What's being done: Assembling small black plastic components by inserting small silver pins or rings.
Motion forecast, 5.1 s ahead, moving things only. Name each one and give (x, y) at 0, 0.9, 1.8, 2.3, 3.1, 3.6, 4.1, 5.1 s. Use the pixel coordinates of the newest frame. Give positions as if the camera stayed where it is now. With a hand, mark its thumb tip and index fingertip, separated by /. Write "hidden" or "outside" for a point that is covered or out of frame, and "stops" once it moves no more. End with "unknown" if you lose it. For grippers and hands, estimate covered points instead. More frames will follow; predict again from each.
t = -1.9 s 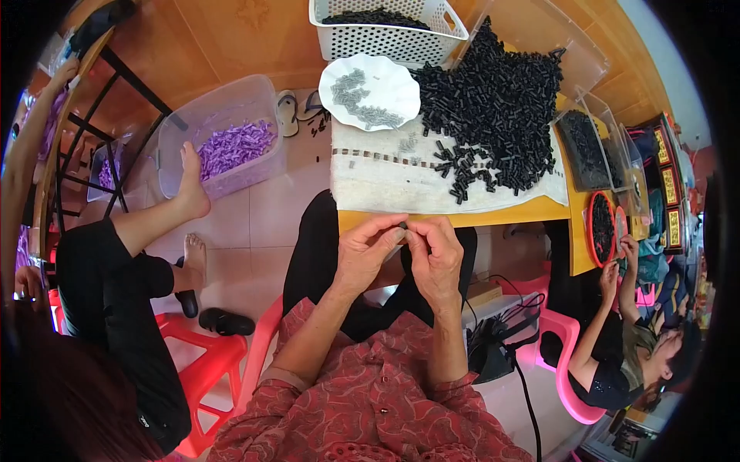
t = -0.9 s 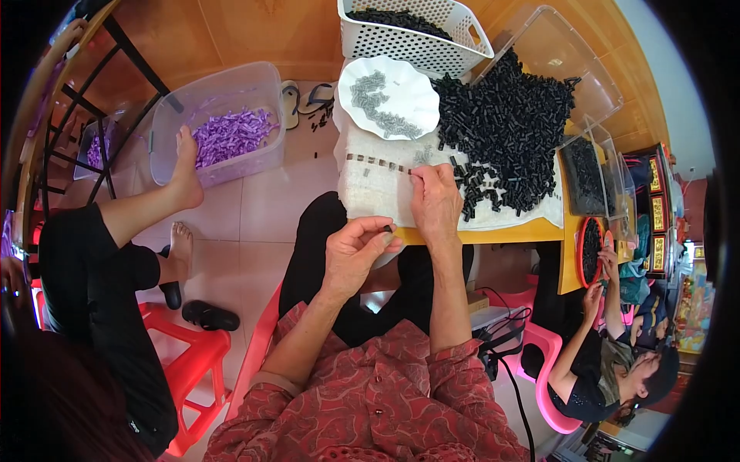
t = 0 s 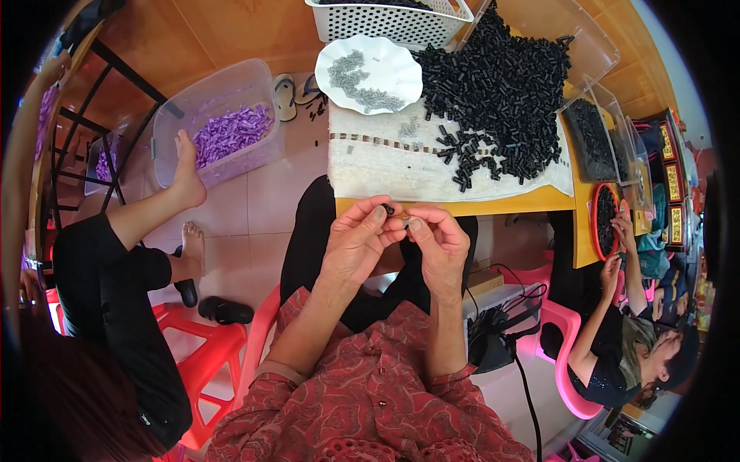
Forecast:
small black plastic barrel: (387, 209) (399, 221) (406, 227) (405, 227) (404, 228) (403, 227) (400, 225) (397, 219)
small black plastic plunger: hidden hidden hidden hidden hidden hidden (439, 152) (416, 222)
left hand: (376, 211)/(386, 198) (388, 223)/(395, 209) (397, 226)/(406, 217) (396, 227)/(405, 216) (394, 227)/(404, 217) (394, 226)/(403, 216) (390, 224)/(400, 213) (386, 221)/(397, 206)
right hand: (414, 222)/(412, 210) (408, 229)/(411, 220) (467, 188)/(471, 179) (477, 186)/(478, 179) (457, 156)/(455, 143) (451, 145)/(450, 140) (442, 156)/(444, 153) (425, 230)/(425, 215)

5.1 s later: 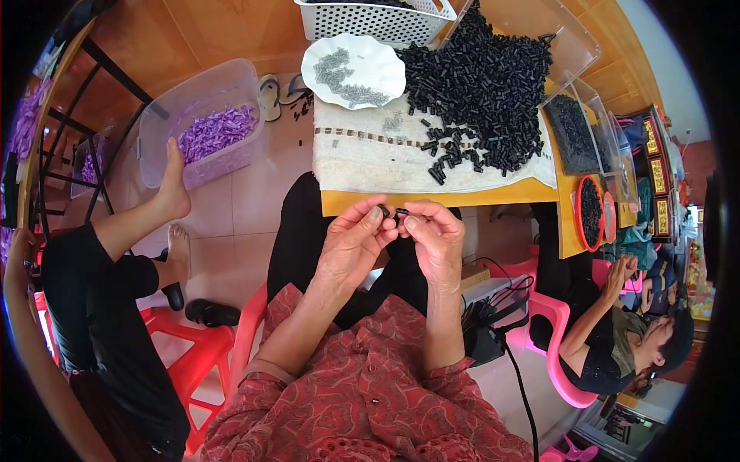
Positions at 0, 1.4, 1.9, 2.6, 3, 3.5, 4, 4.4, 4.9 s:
small black plastic barrel: (383, 210) (382, 215) (380, 218) (386, 224) (389, 232) (392, 233) (388, 236) (390, 232) (379, 196)
small black plastic plunger: (401, 213) (388, 219) (384, 223) (388, 231) (389, 237) (392, 240) (386, 241) hidden hidden
left hand: (371, 212)/(381, 197) (370, 216)/(376, 199) (372, 218)/(377, 203) (375, 223)/(382, 205) (380, 227)/(386, 207) (382, 240)/(391, 211) (385, 257)/(390, 215) (388, 251)/(393, 213) (375, 200)/(381, 183)
right hand: (410, 220)/(410, 205) (390, 227)/(396, 220) (389, 227)/(394, 223) (386, 241)/(398, 211) (387, 245)/(393, 215) (390, 243)/(397, 222) (384, 245)/(393, 226) (389, 239)/(399, 223) (393, 239)/(399, 219)

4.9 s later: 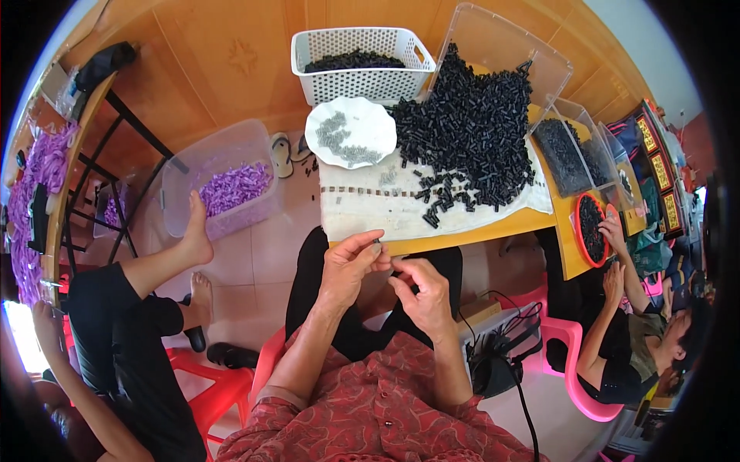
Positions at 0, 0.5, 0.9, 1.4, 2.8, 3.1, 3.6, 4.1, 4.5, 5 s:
small black plastic barrel: (379, 244) (366, 190) hidden hidden hidden hidden hidden hidden hidden hidden
left hand: (376, 247)/(381, 232) (359, 190)/(363, 180) (358, 55)/(358, 56) (366, 242)/(377, 234) (341, 289)/(338, 262) (344, 294)/(343, 265) (350, 297)/(347, 268) stops
right hand: (395, 281)/(398, 262) (391, 300)/(390, 294) (395, 300)/(395, 295) (402, 298)/(402, 293) (422, 288)/(423, 282) (420, 287)/(421, 281) (439, 220)/(438, 212) (436, 194)/(435, 185) (445, 207)/(436, 193) (437, 213)/(428, 202)

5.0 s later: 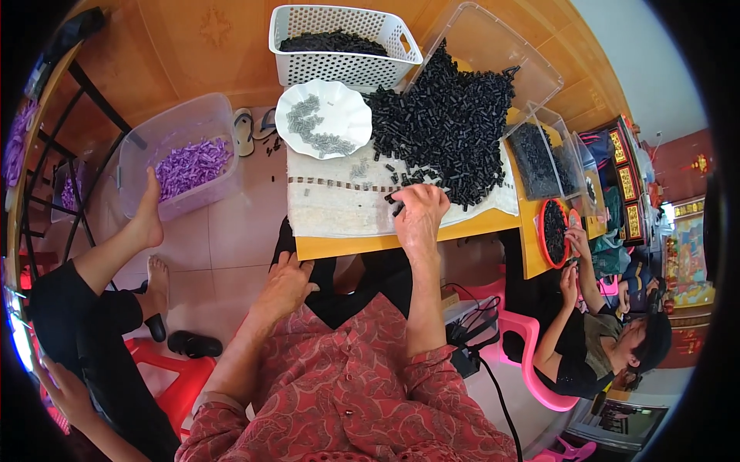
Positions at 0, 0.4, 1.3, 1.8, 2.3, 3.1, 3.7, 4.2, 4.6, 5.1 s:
left hand: (314, 289)/(309, 263) (314, 289)/(309, 263) (313, 290)/(309, 262) (446, 410)/(449, 404) (501, 452)/(501, 446) (494, 442)/(498, 433) (501, 449)/(497, 441) (473, 413)/(493, 405) outside (353, 241)/(353, 217)
right hand: (406, 208)/(398, 197) (411, 204)/(403, 195) (417, 202)/(411, 189) (416, 204)/(416, 194) (417, 209)/(416, 200) (413, 207)/(412, 201) (403, 205)/(404, 197) (400, 205)/(405, 199) (400, 208)/(405, 200) (394, 231)/(401, 225)

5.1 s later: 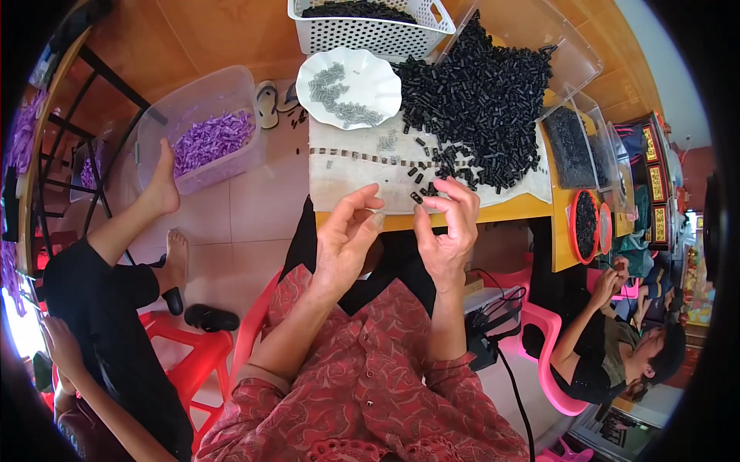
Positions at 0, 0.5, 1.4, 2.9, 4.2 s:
small black plastic barrel: (417, 199) (392, 213) (378, 213) (375, 216) (363, 207)
tiny silver spring: hidden hidden hidden (397, 152) (373, 213)
left hand: (378, 217)/(379, 190) (387, 222)/(394, 204) (373, 221)/(376, 202) (374, 224)/(379, 208) (355, 212)/(360, 195)
right hand: (422, 209)/(431, 202) (400, 221)/(407, 214) (388, 219)/(390, 208) (402, 155)/(404, 153) (376, 221)/(384, 220)

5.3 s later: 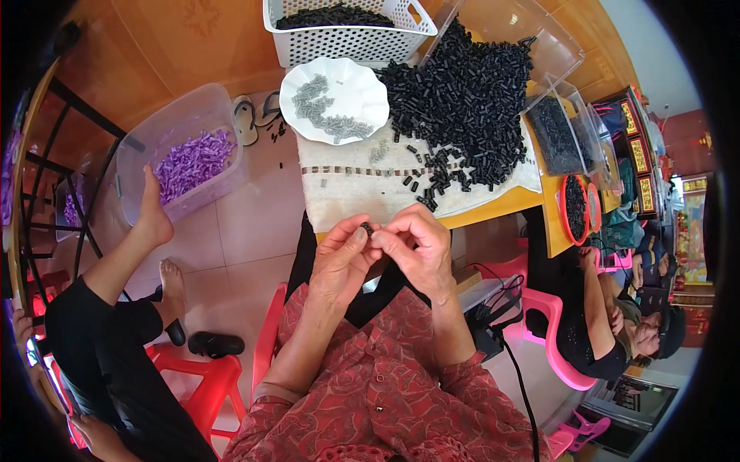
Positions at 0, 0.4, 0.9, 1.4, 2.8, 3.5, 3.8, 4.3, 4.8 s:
small black plastic barrel: (367, 229) (373, 229) (372, 229) (368, 227) (378, 236) (377, 237) (377, 238) (382, 241) (385, 243)
small black plastic plunger: hidden (421, 156) (419, 171) (395, 221) (386, 242) (384, 244) (382, 243) (385, 248) (387, 251)
left hand: (358, 232)/(364, 217) (364, 233)/(370, 218) (365, 232)/(370, 216) (361, 231)/(364, 214) (371, 240)/(373, 222) (368, 240)/(372, 224) (369, 240)/(372, 224) (372, 241)/(379, 224) (379, 245)/(381, 213)
right hand: (386, 229)/(393, 229) (428, 160)/(429, 156) (420, 176)/(421, 170) (401, 227)/(403, 215) (388, 249)/(396, 244) (384, 252)/(393, 246) (384, 250)/(392, 246) (386, 256)/(398, 229) (386, 260)/(393, 226)

